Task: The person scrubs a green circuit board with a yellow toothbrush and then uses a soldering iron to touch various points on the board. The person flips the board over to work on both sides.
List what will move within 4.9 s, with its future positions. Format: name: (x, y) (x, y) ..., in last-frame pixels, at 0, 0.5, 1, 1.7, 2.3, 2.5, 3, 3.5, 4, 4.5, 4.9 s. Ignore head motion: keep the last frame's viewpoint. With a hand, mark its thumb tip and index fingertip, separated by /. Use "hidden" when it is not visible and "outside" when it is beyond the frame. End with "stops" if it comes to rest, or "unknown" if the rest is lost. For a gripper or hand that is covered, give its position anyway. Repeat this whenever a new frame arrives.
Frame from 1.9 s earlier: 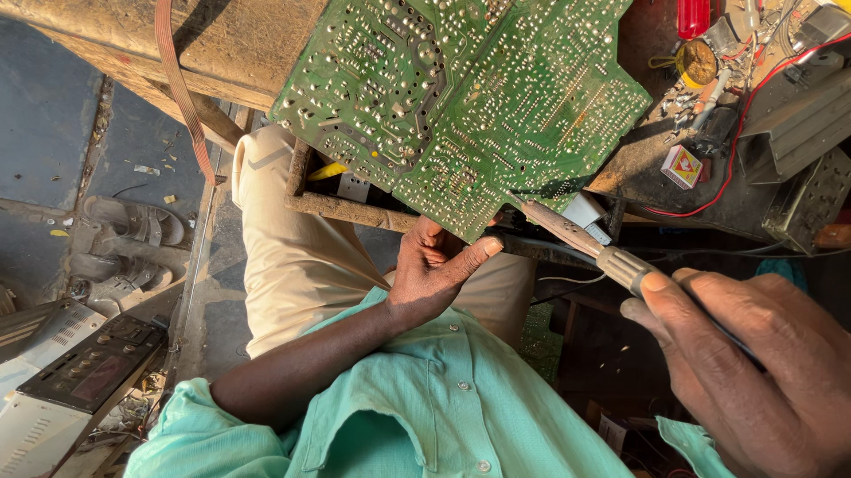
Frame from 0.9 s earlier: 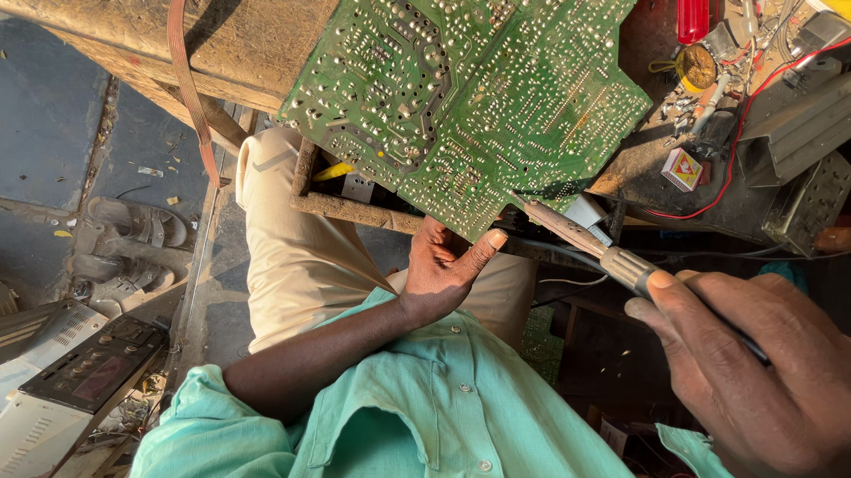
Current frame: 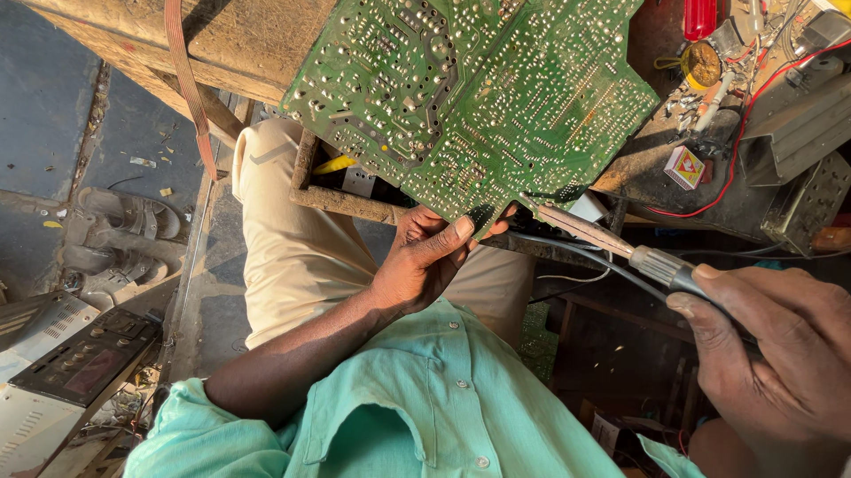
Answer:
large green circuit board: (468, 84) (471, 84) (471, 73) (480, 71) (476, 79) (475, 76) (480, 83) (509, 90) (503, 95) stops
soldering iron: (657, 266) (629, 277) (596, 292) (592, 303) (617, 294) (637, 280) (834, 285) (779, 219) (757, 198) stops
small blue capacitor: hidden hidden hidden hidden hidden hidden hidden hidden (536, 266) (550, 265) (593, 240)
left hand: (463, 223)/(488, 198) (467, 228)/(482, 210) (474, 232)/(492, 225) (469, 241)/(476, 211) (446, 237)/(452, 226) (432, 236)/(464, 190) (416, 218)/(461, 170) (438, 229)/(484, 232) (503, 303)/(529, 279) (518, 321)/(554, 278) (521, 325)/(544, 286)
right hand: (680, 293)/(705, 272) (644, 343)/(653, 290) (603, 345)/(627, 306) (596, 355)/(606, 320) (620, 338)/(646, 305) (659, 336)/(683, 309) outside/(849, 311) (785, 243)/(784, 242) (682, 255)/(699, 238) (550, 273)/(566, 262) (601, 251)/(612, 242)

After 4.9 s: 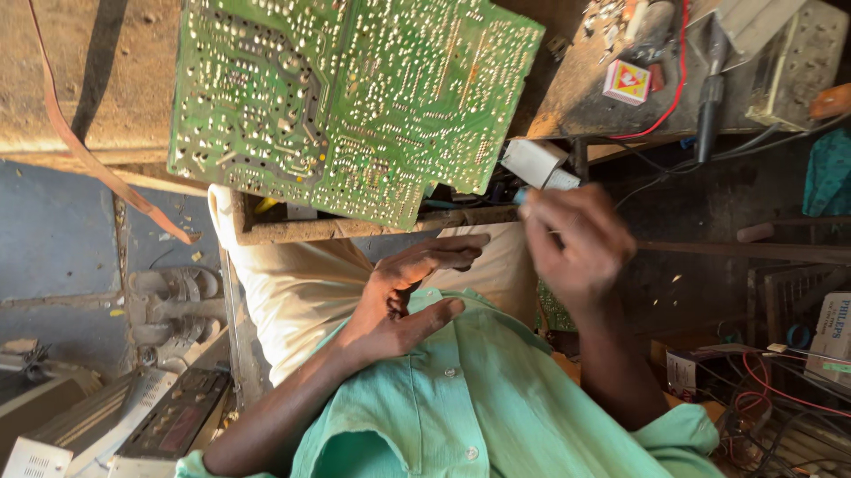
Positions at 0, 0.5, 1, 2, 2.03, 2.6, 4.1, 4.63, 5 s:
large green circuit board: (348, 82) (348, 82) (299, 67) outside outside outside outside outside outside
small blue capacitor: (521, 197) (621, 42) (607, 35) stops
left hand: (461, 308)/(474, 261) (370, 313)/(373, 275) (146, 195)/(127, 158) (157, 13)/outside outside outside (175, 73)/outside (179, 86)/outside outside
right hand: (534, 205)/(536, 195) (644, 49)/(665, 20) (462, 194)/(469, 149) outside outside outside (533, 77)/(537, 31) (518, 106)/(529, 62) outside

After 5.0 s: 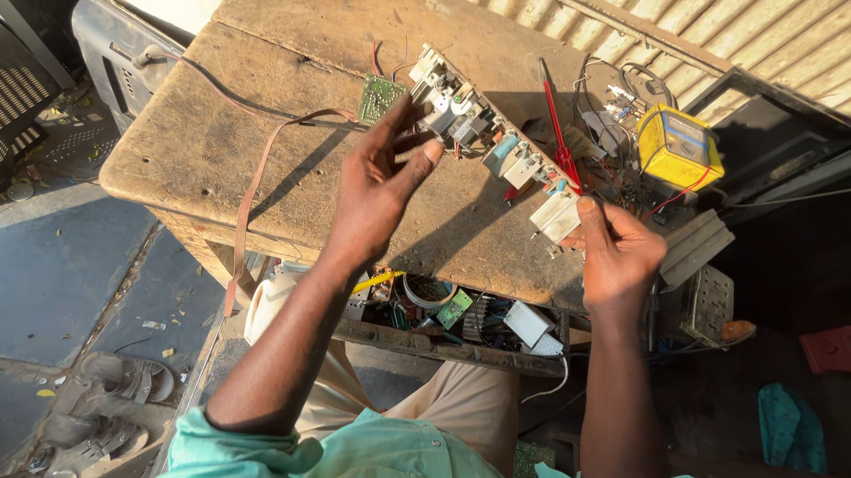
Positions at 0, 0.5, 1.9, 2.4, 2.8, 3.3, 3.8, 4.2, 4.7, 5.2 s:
large green circuit board: (499, 143) (448, 208) (440, 240) (440, 243) (439, 242) (440, 245) (437, 244) (447, 243) (444, 247) (380, 233)
left hand: (437, 152)/(405, 92) (421, 288)/(414, 256) (365, 290)/(411, 281) (378, 293)/(422, 294) (378, 288)/(424, 290) (375, 286)/(420, 287) (377, 294)/(412, 290) (397, 297)/(420, 292) (410, 320)/(416, 316) (423, 341)/(419, 331)
right hand: (586, 201)/(577, 202) (513, 305)/(525, 285) (481, 353)/(503, 332) (472, 349)/(499, 326) (478, 337)/(492, 322) (477, 343)/(492, 327) (480, 352)/(498, 336) (494, 350)/(513, 331) (499, 348)/(522, 327) (671, 326)/(708, 329)

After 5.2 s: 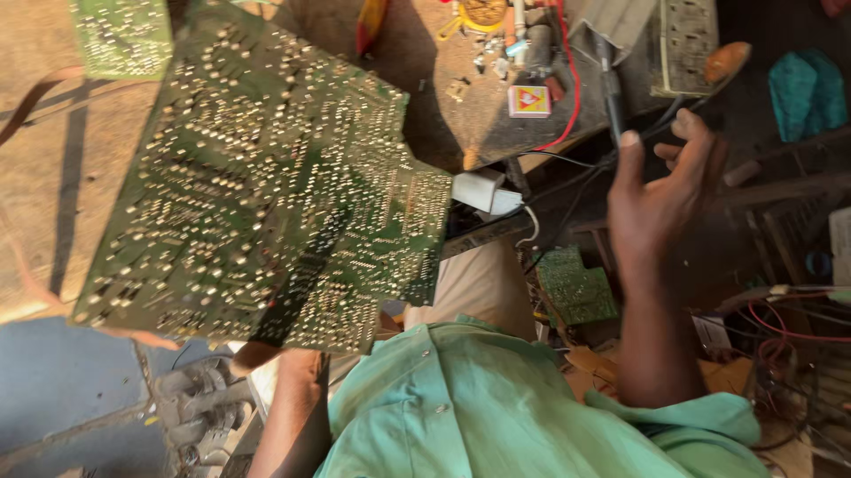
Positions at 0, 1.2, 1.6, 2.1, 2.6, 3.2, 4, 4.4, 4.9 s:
large green circuit board: (266, 186) (335, 190) (336, 187) (332, 190) (317, 198) (311, 204) (307, 203) stops
soldering iron: (610, 82) hidden (527, 173) (494, 173) (492, 154) (487, 152) (491, 175) stops
left hand: (380, 272)/(376, 259) (367, 296)/(361, 272) (372, 301)/(370, 275) (327, 283)/(354, 262) (334, 331)/(351, 271) (321, 331)/(347, 263) (314, 330)/(346, 262) (313, 336)/(342, 264) (319, 337)/(342, 270)

